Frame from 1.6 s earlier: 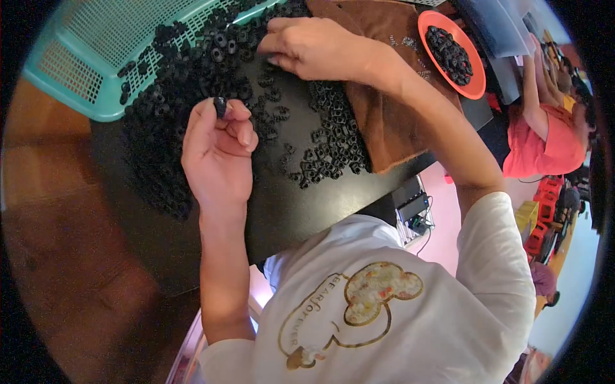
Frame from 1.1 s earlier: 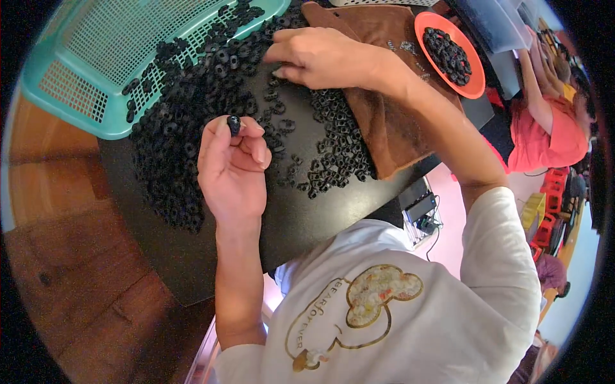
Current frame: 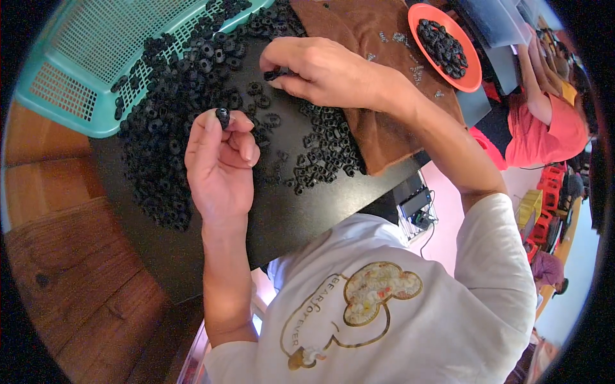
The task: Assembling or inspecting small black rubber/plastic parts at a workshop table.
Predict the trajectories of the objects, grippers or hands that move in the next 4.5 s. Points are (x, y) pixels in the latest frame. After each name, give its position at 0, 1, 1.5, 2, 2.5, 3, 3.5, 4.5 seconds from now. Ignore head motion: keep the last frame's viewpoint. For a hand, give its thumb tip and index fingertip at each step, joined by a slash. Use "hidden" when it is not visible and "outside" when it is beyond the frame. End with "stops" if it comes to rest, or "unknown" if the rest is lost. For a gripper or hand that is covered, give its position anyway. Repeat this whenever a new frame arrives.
black oval plastic shell with spring: (223, 117) (223, 117) (217, 116) (215, 116) (218, 118) (219, 116) (228, 118) (254, 119)
small black plastic insert: (272, 75) (280, 84) (283, 81) (285, 78) (283, 75) (281, 72) (275, 83) (258, 111)
left hand: (206, 120)/(224, 118) (205, 119)/(223, 118) (201, 120)/(217, 118) (199, 120)/(215, 117) (199, 123)/(224, 114) (201, 122)/(224, 113) (210, 121)/(227, 117) (235, 118)/(255, 117)
right hand: (284, 84)/(271, 69) (293, 90)/(281, 77) (295, 80)/(293, 75) (293, 88)/(289, 75) (293, 78)/(292, 69) (294, 73)/(286, 64) (284, 90)/(283, 78) (266, 110)/(266, 111)

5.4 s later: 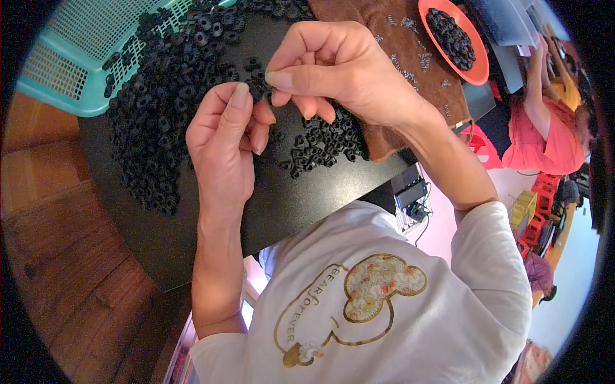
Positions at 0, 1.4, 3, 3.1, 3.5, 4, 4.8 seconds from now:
black oval plastic shell with spring: (256, 94) (272, 100) (280, 106) (280, 107) (281, 108) (276, 100) (294, 116)
small black plastic insert: (267, 84) (274, 95) (280, 101) (280, 101) (279, 103) hidden hidden
left hand: (237, 90)/(252, 90) (257, 95)/(271, 100) unknown
right hand: (276, 80)/(280, 84) (284, 89)/(287, 92) (290, 97)/(295, 101) (290, 96)/(294, 101) (290, 104)/(293, 103) (282, 91)/(291, 99) (294, 146)/(323, 105)

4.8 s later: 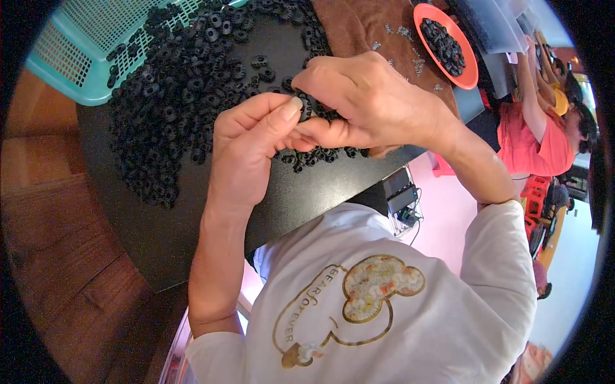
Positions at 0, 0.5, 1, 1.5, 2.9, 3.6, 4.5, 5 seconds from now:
black oval plastic shell with spring: (305, 108) (300, 102) (325, 104) hidden hidden hidden hidden hidden
small black oval plastic part: hidden hidden hidden hidden (277, 57) (278, 60) (259, 75) (261, 78)
left hand: (289, 104)/(307, 111) (289, 102)/(304, 109) (293, 105)/(310, 113) (249, 86)/(279, 96) (187, 84)/(218, 83) (188, 83)/(218, 82) (234, 78)/(268, 88) (239, 81)/(260, 83)
right hand: (304, 135)/(331, 98) (304, 129)/(328, 98) (333, 120)/(354, 95) (447, 45)/(448, 38) (294, 64)/(280, 53) (292, 64)/(277, 51) (275, 90)/(261, 64) (279, 90)/(272, 74)

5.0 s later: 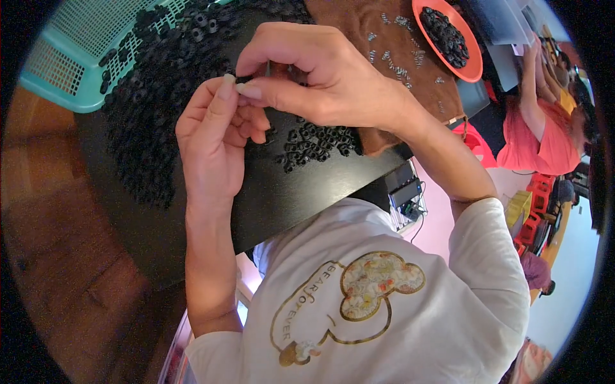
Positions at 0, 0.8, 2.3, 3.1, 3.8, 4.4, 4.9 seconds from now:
small black oval plastic part: (242, 80) (280, 63) hidden hidden hidden hidden hidden
left hand: (220, 85)/(243, 84) (203, 84)/(225, 77) (188, 86)/(208, 80) (276, 106)/(277, 97) (276, 107)/(273, 104) (272, 104)/(266, 104) (266, 102)/(258, 107)
right hand: (259, 93)/(251, 76) (294, 70)/(283, 56) (278, 99)/(281, 81) (349, 62)/(346, 49) outside (281, 13)/(271, 8) (271, 53)/(264, 47)

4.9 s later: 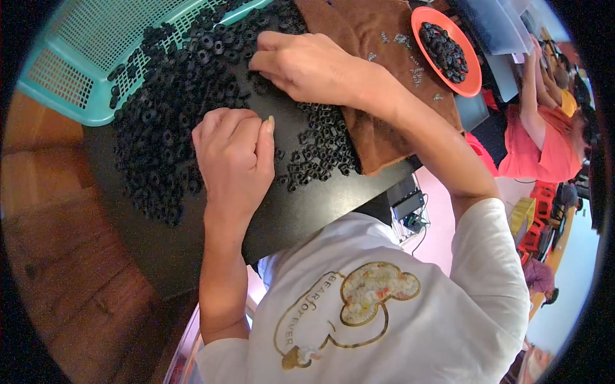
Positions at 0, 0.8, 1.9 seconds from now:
right hand: (273, 76)/(267, 69) (267, 73)/(263, 64) (301, 51)/(293, 44)

